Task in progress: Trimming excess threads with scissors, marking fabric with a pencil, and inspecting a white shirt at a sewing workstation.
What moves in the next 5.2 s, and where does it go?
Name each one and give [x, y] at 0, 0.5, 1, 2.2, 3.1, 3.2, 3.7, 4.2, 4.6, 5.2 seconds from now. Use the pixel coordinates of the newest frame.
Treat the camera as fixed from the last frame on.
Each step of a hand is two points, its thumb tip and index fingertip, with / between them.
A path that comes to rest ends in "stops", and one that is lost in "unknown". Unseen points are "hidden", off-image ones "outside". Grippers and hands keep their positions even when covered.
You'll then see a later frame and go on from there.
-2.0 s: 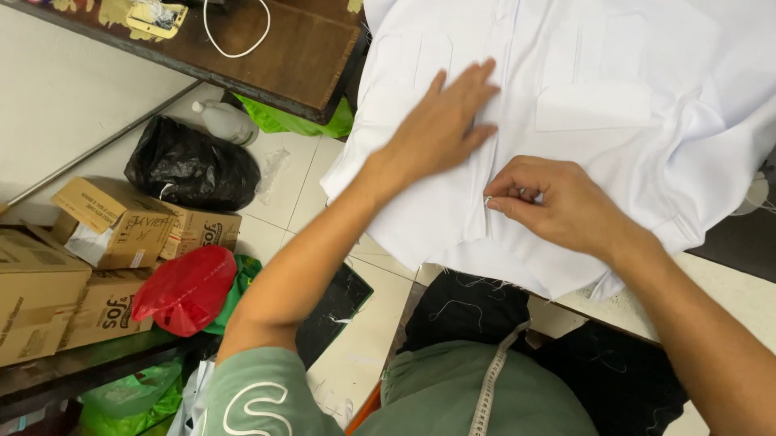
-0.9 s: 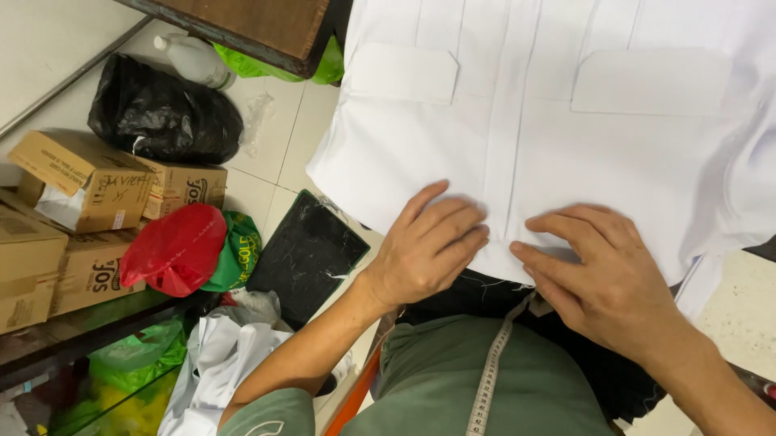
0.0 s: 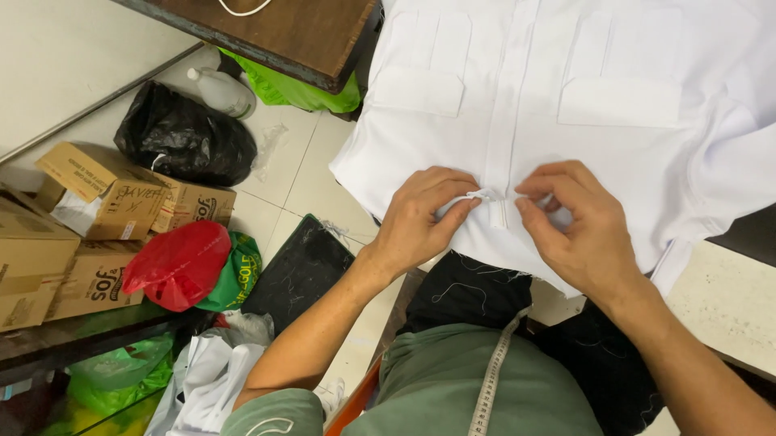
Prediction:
white shirt: [533, 121] [546, 120] [546, 122] [561, 90] [570, 87] [575, 81] [577, 72] [591, 56] [568, 69] [576, 64]
left hand: [477, 200]/[481, 190] [477, 202]/[484, 197] [477, 203]/[486, 197] [746, 269]/[759, 263] [717, 237]/[772, 181] [725, 235]/outside [738, 217]/[766, 179] [735, 169]/[770, 155] [718, 180]/[766, 176] [735, 198]/[754, 187]
right hand: [518, 205]/[513, 196] [500, 208]/[495, 187] [495, 211]/[494, 197] [518, 199]/[526, 150] [756, 204]/[751, 205] [754, 213]/[748, 217] outside/[770, 228] outside outside outside

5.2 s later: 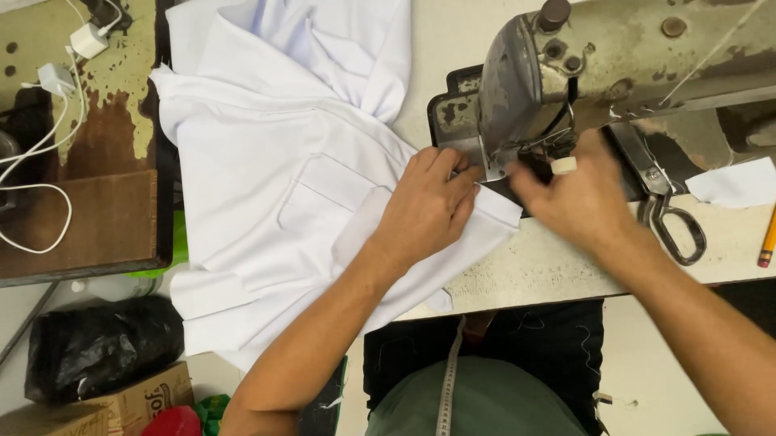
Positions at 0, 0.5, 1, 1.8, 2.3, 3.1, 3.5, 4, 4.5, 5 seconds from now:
white shirt: [297, 163] [300, 159] [297, 165] [315, 208] [318, 202] [305, 196] [293, 196] [291, 188] [295, 177] [295, 177]
left hand: [474, 187]/[481, 171] [477, 185]/[480, 172] [480, 197]/[488, 175] [490, 288]/[504, 240] [491, 270]/[501, 221] [475, 239]/[491, 217] [491, 247]/[497, 207] [479, 214]/[485, 176] [478, 208]/[485, 172] [480, 203]/[487, 166]
right hand: [524, 168]/[558, 176] [519, 160]/[525, 179] [567, 193]/[565, 177] [441, 344]/[436, 325] [432, 328]/[419, 340] [487, 316]/[501, 330] [506, 179]/[554, 166] [519, 162]/[541, 148] [540, 153]/[553, 161] [600, 160]/[605, 162]

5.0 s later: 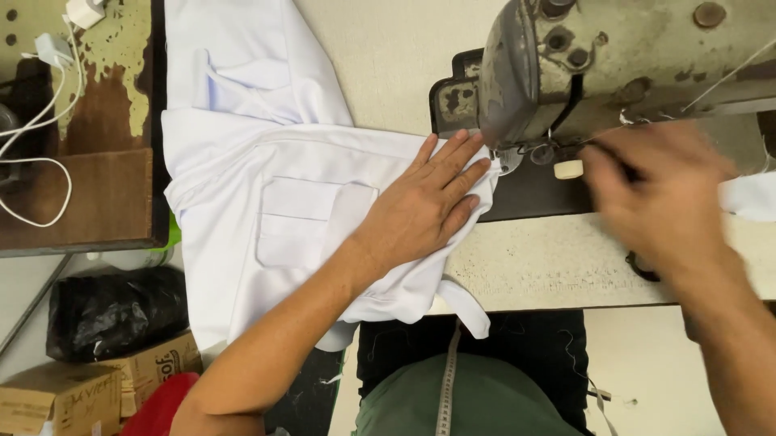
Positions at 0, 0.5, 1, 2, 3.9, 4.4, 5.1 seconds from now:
white shirt: [285, 163] [284, 173] [294, 176] [298, 172] [289, 158] [290, 142] [262, 187]
large metal scissors: [643, 264] [643, 264] [643, 264] [643, 264] [643, 264] [643, 264] [671, 206]
left hand: [480, 200]/[490, 160] [482, 221]/[484, 185] [462, 224]/[447, 248] [486, 191]/[495, 173] [478, 174]/[487, 156] [487, 99]/[484, 104] [438, 159]/[417, 148]
right hand: [617, 159]/[622, 161] [697, 203]/[691, 182] [496, 211]/[495, 192] [512, 223]/[506, 196] unknown

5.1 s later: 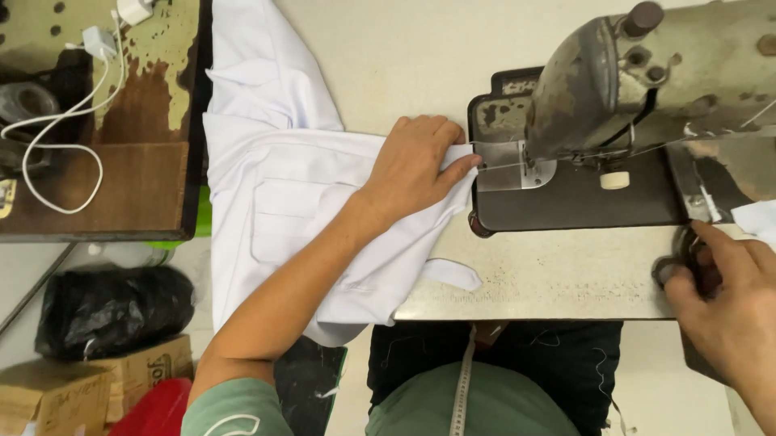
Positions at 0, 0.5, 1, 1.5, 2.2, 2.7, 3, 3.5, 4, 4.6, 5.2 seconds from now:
white shirt: [303, 176] [298, 178] [283, 180] [283, 179] [234, 275] [281, 255] [280, 257] [241, 203] [352, 142] [359, 142] [353, 107]
large metal scissors: [695, 214] [513, 257] [490, 235] [497, 223] [702, 225] stops
left hand: [477, 158]/[455, 148] [465, 142]/[450, 159] [450, 119]/[448, 134] [447, 112]/[439, 137] [518, 272]/[531, 271] [355, 314]/[338, 262] [334, 223]/[339, 201] [227, 15]/[210, 46] [424, 270]/[427, 240] [488, 254]/[498, 214] [516, 162]/[510, 98]
right hand: [683, 266]/[698, 222] [553, 296]/[529, 254] [506, 284]/[506, 222] [522, 277]/[511, 219] [437, 366]/[460, 239] [424, 349]/[428, 309] [410, 385]/[420, 362] [307, 223]/[311, 178] [506, 315]/[500, 293] [522, 302]/[520, 273] [557, 184]/[569, 161]

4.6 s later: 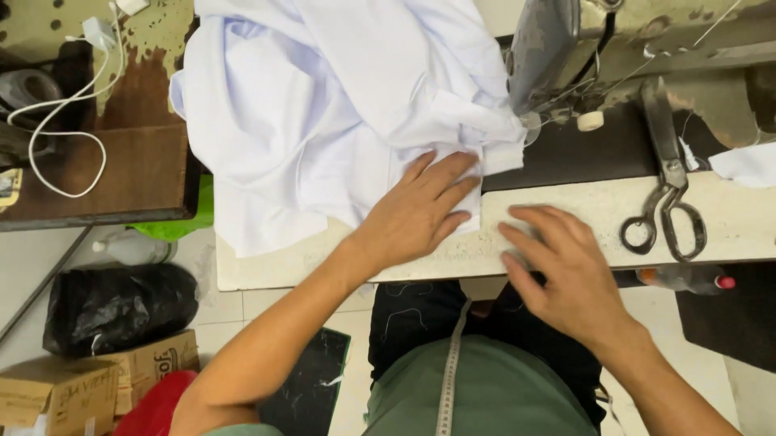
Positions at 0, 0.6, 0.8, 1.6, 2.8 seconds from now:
white shirt: [346, 115] [340, 84] [345, 92] [339, 97] [348, 78]
left hand: [471, 216]/[479, 177] [494, 130]/[485, 69] [492, 169]/[483, 111] [469, 168]/[469, 140] [461, 94]/[451, 105]
right hand: [504, 258]/[500, 230] [534, 150]/[547, 131] [517, 146]/[536, 126] [518, 193]/[505, 161] [476, 212]/[480, 179]

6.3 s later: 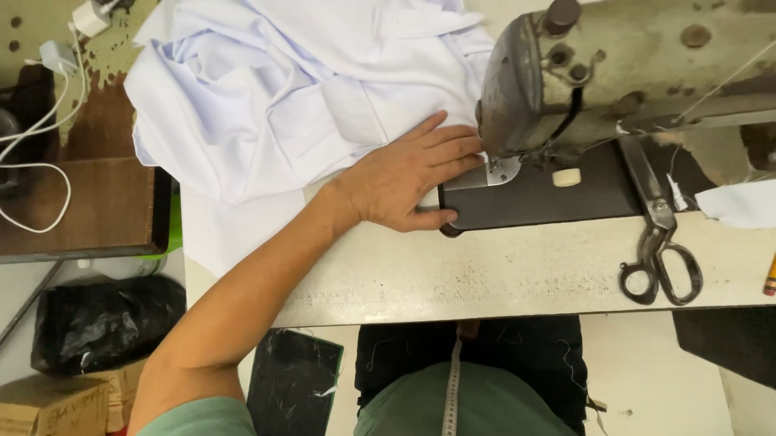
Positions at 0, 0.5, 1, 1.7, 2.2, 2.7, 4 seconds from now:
white shirt: [309, 103] [303, 94] [278, 124] [248, 180] [244, 185] [246, 184] [236, 212]
large metal scissors: [660, 217] [660, 217] [660, 217] [525, 324] [438, 299] [544, 288] [641, 282]
left hand: [459, 216]/[483, 164] [478, 143]/[491, 117] [426, 185]/[437, 136] [390, 232]/[390, 187] [390, 236]/[386, 190] [394, 261]/[388, 215] [113, 368]/[69, 361]

